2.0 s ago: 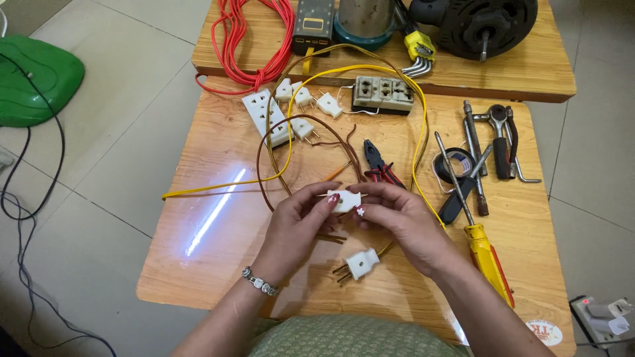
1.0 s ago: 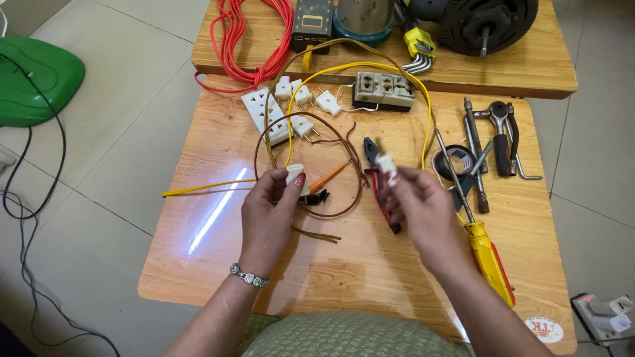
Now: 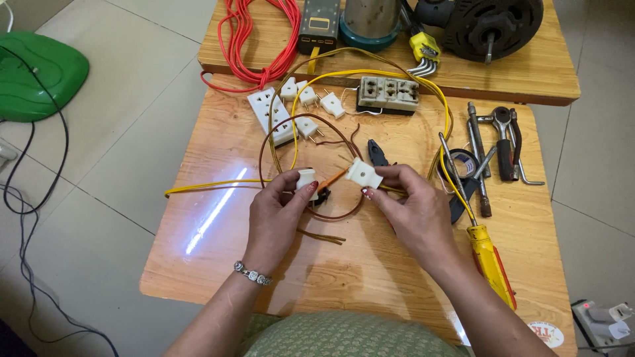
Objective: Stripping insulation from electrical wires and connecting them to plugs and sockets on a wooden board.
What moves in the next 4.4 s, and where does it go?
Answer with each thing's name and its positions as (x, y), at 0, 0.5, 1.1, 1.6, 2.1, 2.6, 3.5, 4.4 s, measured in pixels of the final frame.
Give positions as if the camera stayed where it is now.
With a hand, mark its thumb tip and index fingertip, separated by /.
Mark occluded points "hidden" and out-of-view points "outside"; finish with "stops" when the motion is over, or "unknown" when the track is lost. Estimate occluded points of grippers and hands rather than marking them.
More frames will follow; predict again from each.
white two-pin plug: (307, 180) (303, 180) (313, 190) (316, 190) (278, 172) (280, 170) (321, 175) (287, 128)
white plug with brown cord: (364, 175) (361, 184) (346, 202) (346, 204) (346, 205) (345, 206) hidden (333, 213)
left hand: (316, 187)/(305, 176) (312, 186)/(300, 161) (318, 182)/(319, 179) (320, 192)/(312, 183) (279, 171)/(276, 169) (279, 165)/(276, 162) (322, 175)/(319, 166) (292, 138)/(290, 138)
right hand: (368, 193)/(377, 171) (370, 203)/(374, 181) (360, 215)/(363, 194) (373, 210)/(369, 200) (375, 206)/(374, 200) (375, 205)/(374, 199) (344, 177)/(341, 174) (379, 168)/(372, 162)

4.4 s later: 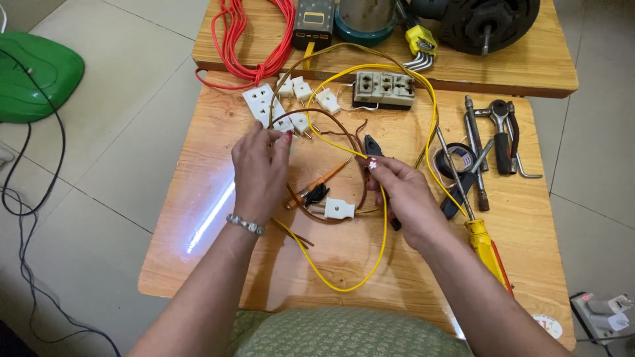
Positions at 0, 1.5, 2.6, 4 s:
white two-pin plug: (282, 127) (273, 151) (237, 126) (312, 164)
yellow wire: (335, 76) (323, 72) (313, 69) (305, 73)
left hand: (287, 136)/(285, 137) (258, 140)/(273, 150) (217, 123)/(243, 126) (305, 154)/(307, 171)
right hand: (375, 166)/(367, 160) (302, 247)/(300, 214) (368, 190)/(340, 168) (438, 153)/(428, 148)

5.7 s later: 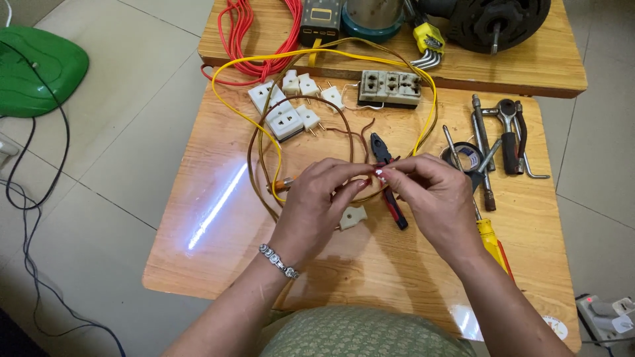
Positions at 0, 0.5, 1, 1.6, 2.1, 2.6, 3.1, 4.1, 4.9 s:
red and black pliers: (385, 164) (385, 164) (385, 164) (385, 164) (385, 164) (385, 164) (388, 166) (396, 171) (491, 198)
left hand: (363, 182)/(373, 166) (365, 175)/(375, 162) (364, 179)/(376, 164) (364, 179)/(356, 151) (333, 137)/(338, 143) (318, 114)/(326, 113) (329, 127)/(325, 117) (326, 136)/(323, 125) (327, 137)/(328, 122)
right hand: (385, 173)/(386, 169) (386, 178)/(380, 169) (383, 178)/(374, 176) (387, 168)/(378, 163) (376, 176)/(375, 162) (384, 204)/(409, 194) (381, 206)/(408, 173) (400, 185)/(409, 185) (505, 216)/(531, 226)

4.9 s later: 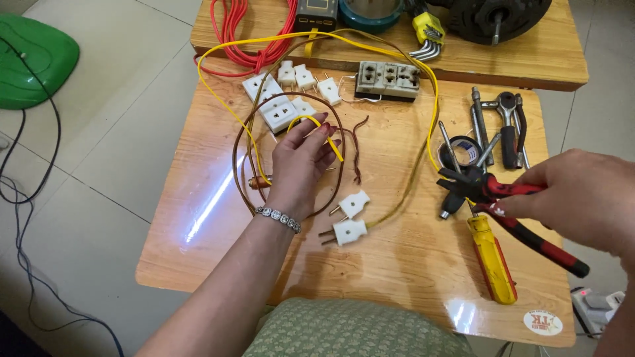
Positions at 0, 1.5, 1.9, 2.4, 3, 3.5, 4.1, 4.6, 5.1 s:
red and black pliers: (486, 191) (367, 154) (363, 156) (354, 165) (361, 162) (359, 163) (362, 163) (361, 168) (361, 169)
left hand: (323, 131)/(325, 115) (298, 112)/(294, 101) (311, 102)/(306, 94) (326, 90)/(317, 87) (344, 96)/(336, 91) (344, 96)/(336, 91) (345, 95)/(334, 93) (325, 84)/(315, 83) (331, 88)/(323, 85)
right hand: (502, 211)/(528, 221) (357, 180)/(342, 161) (360, 181)/(337, 163) (350, 191)/(344, 195) (351, 186)/(344, 187) (352, 188)/(349, 191) (353, 185)/(354, 196) (346, 188)/(351, 200) (353, 194)/(358, 203)

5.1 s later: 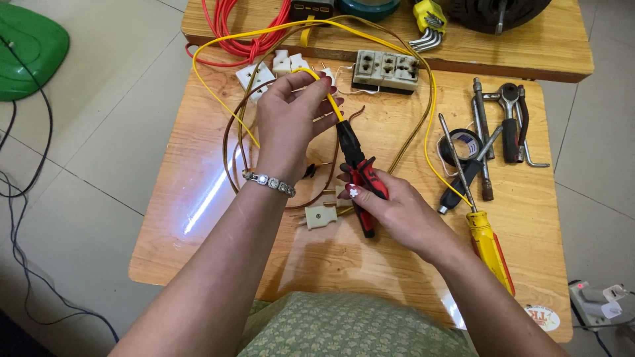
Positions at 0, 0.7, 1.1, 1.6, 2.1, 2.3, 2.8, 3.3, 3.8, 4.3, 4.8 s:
red and black pliers: (358, 167) (367, 164) (373, 156) (371, 159) (375, 163) (399, 153) (441, 174) (411, 155) (405, 150) stops
left hand: (327, 80)/(319, 77) (329, 84)/(324, 79) (343, 108)/(343, 110) (335, 115)/(338, 122) (324, 118)/(329, 124) (309, 110)/(315, 121) (323, 133)/(320, 133) (347, 157)/(345, 152) (367, 165)/(369, 150) (375, 150)/(369, 146) (365, 157)/(367, 147)
right hand: (350, 191)/(355, 201) (355, 189)/(358, 193) (363, 180)/(371, 176) (367, 182)/(379, 155) (375, 187)/(384, 160) (389, 180)/(398, 174) (429, 194)/(443, 185) (402, 171)/(428, 143) (382, 168)/(375, 143) (375, 160)/(373, 149) (382, 156)/(371, 151)

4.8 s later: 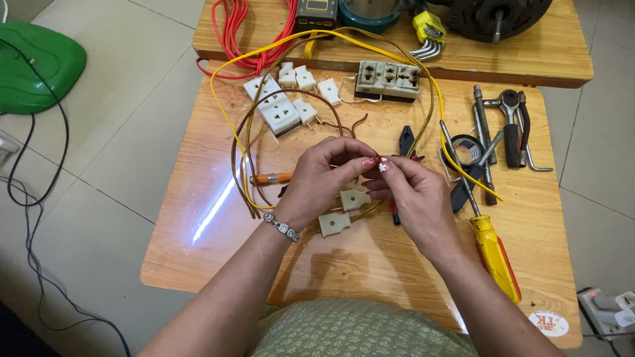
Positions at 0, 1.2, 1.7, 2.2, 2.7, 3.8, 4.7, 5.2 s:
white two-pin plug: (354, 199) (354, 199) (354, 199) (354, 199) (354, 199) (354, 199) (363, 201) (372, 179)
left hand: (370, 164)/(373, 154) (365, 159)/(365, 156) (364, 154)/(365, 152) (368, 157)/(369, 157) (370, 161)/(371, 159) (317, 142)/(325, 151) (366, 213)/(358, 193) (374, 189)/(373, 172)
right hand: (386, 163)/(376, 158) (379, 165)/(371, 162) (379, 164)/(372, 161) (376, 166)/(372, 162) (380, 168)/(377, 164) (426, 149)/(417, 164) (419, 181)/(414, 171) (418, 180)/(414, 171)

